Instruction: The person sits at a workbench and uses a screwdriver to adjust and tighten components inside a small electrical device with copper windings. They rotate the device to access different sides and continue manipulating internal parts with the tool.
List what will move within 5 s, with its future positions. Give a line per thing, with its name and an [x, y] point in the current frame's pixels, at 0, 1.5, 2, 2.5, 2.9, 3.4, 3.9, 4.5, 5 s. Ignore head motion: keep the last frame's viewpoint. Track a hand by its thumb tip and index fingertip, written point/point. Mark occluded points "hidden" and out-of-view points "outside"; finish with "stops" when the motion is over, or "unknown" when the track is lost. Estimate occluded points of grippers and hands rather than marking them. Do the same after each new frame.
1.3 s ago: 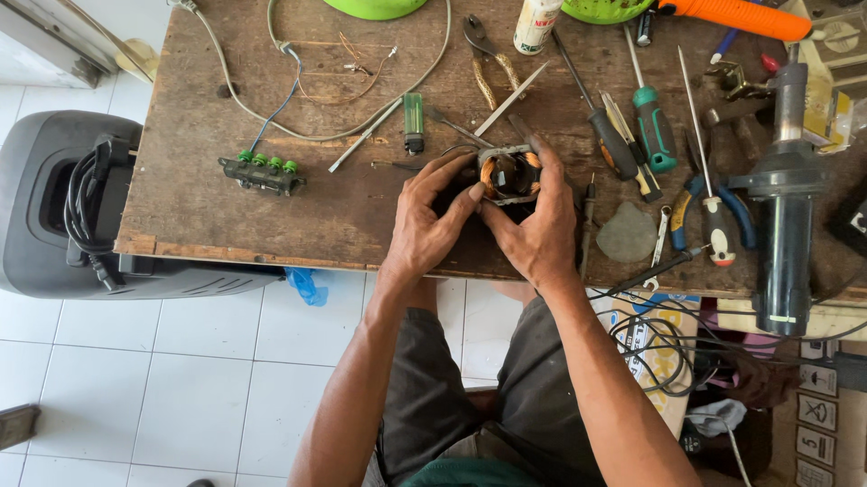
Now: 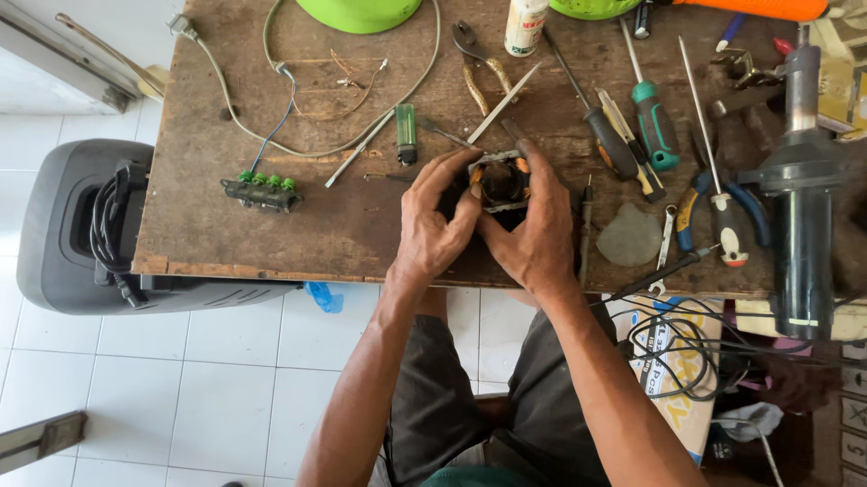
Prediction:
left hand: [475, 186]/[479, 150] [480, 191]/[480, 150] [480, 197]/[485, 153] [481, 195]/[490, 149] [483, 211]/[477, 154] [483, 228]/[478, 147] [489, 220]/[485, 152] stops

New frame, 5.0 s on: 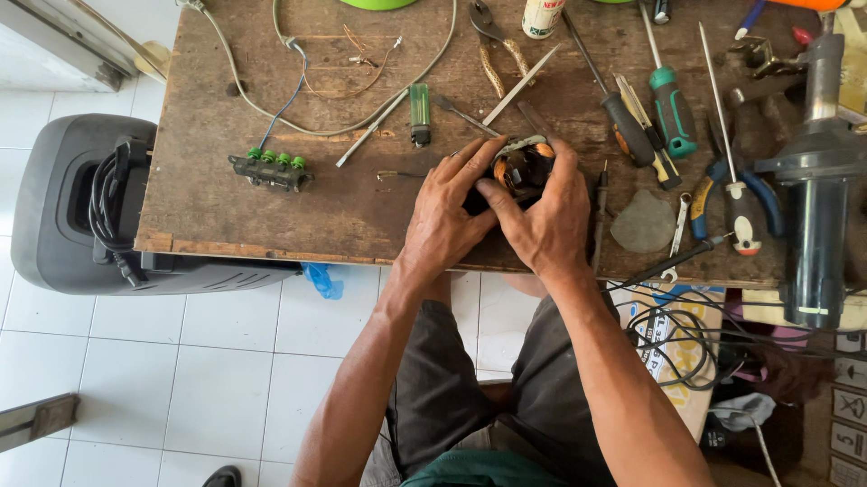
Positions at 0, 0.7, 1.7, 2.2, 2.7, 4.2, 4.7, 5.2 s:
motor stator with copper windings: [523, 166] [520, 168] [519, 167] [508, 164] [509, 164] [505, 171] [510, 178] [513, 177]
left hand: [505, 204]/[505, 137] [502, 202]/[498, 136] [511, 199]/[490, 134] [494, 184]/[481, 132] [485, 183]/[482, 133] [478, 173]/[482, 139] [486, 181]/[484, 155] [482, 180]/[487, 156]
right hand: [481, 184]/[548, 136] [481, 189]/[542, 124] [530, 171]/[542, 133] [515, 178]/[539, 134] [516, 178]/[539, 135] [509, 190]/[542, 150] [508, 188]/[541, 154] [512, 186]/[543, 157]

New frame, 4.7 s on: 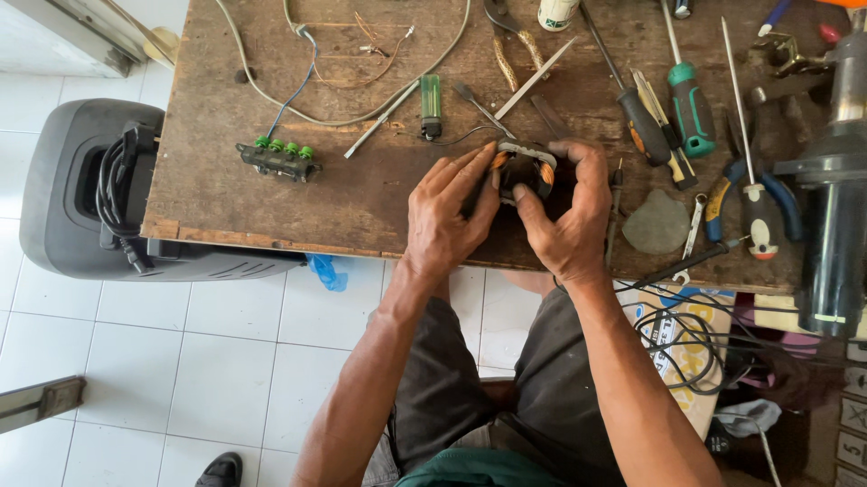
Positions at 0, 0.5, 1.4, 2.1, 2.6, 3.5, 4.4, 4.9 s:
motor stator with copper windings: [523, 173] [526, 173] [523, 170] [513, 163] [514, 163] [502, 168] stops
left hand: [498, 175]/[497, 149] [494, 174]/[500, 150] [497, 185]/[498, 138] [496, 171]/[483, 137] [495, 174]/[485, 171] [484, 166]/[482, 141] [471, 160]/[475, 150] [470, 161]/[468, 142]
right hand: [521, 183]/[555, 149] [525, 182]/[558, 152] [526, 177]/[558, 149] [521, 180]/[552, 148] [524, 176]/[551, 145] [490, 199]/[542, 167] [489, 196]/[542, 166] [499, 189]/[546, 162]

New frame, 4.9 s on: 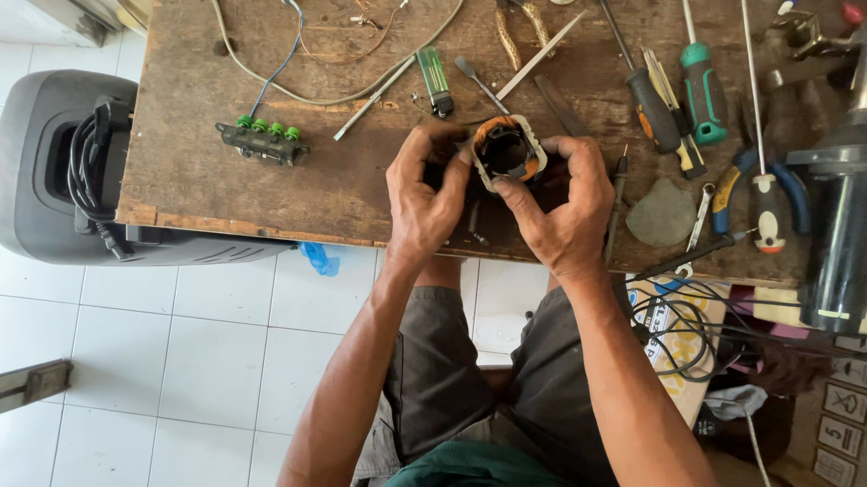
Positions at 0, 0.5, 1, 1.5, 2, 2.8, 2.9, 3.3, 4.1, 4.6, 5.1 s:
left hand: [468, 147]/[466, 126] [478, 148]/[469, 142] [477, 154]/[470, 153] [464, 151]/[457, 151] [476, 160]/[466, 158] [460, 180]/[459, 174] [461, 180]/[458, 175] [461, 176]/[457, 165] [461, 196]/[463, 168] [459, 189]/[464, 167] [461, 181]/[451, 160]
right hand: [497, 177]/[548, 148] [496, 180]/[545, 148] [507, 171]/[548, 139] [509, 169]/[547, 136] [509, 169]/[548, 137] [481, 191]/[530, 149] stops

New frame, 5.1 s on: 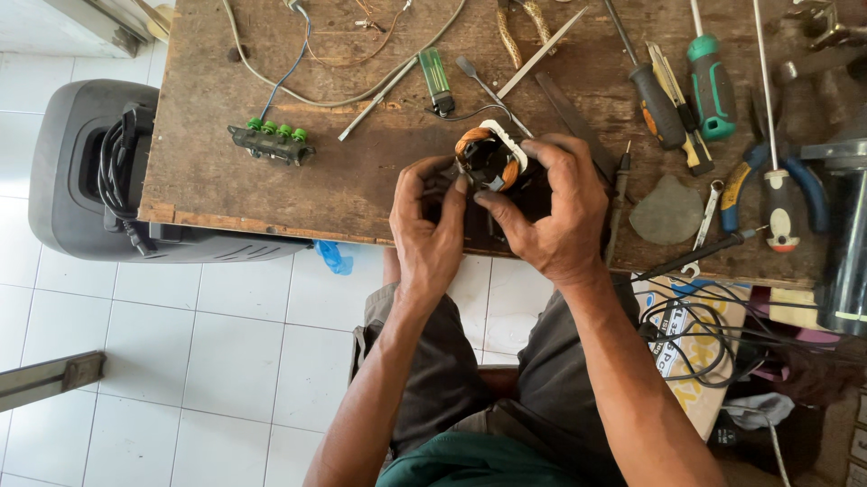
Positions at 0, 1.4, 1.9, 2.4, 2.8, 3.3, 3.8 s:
motor stator with copper windings: [492, 158] [480, 167] [480, 167] [481, 166] [486, 161] [513, 142] [489, 147]
left hand: [459, 178]/[449, 158] [455, 176]/[447, 164] [453, 173]/[445, 163] [455, 170]/[447, 161] [459, 166]/[450, 161] [511, 212]/[470, 144] [517, 189]/[468, 130]
right hand: [478, 190]/[529, 147] [462, 202]/[509, 152] [460, 203]/[511, 152] [460, 202]/[511, 150] [465, 199]/[518, 148] [512, 157]/[553, 131] [509, 168]/[528, 157]

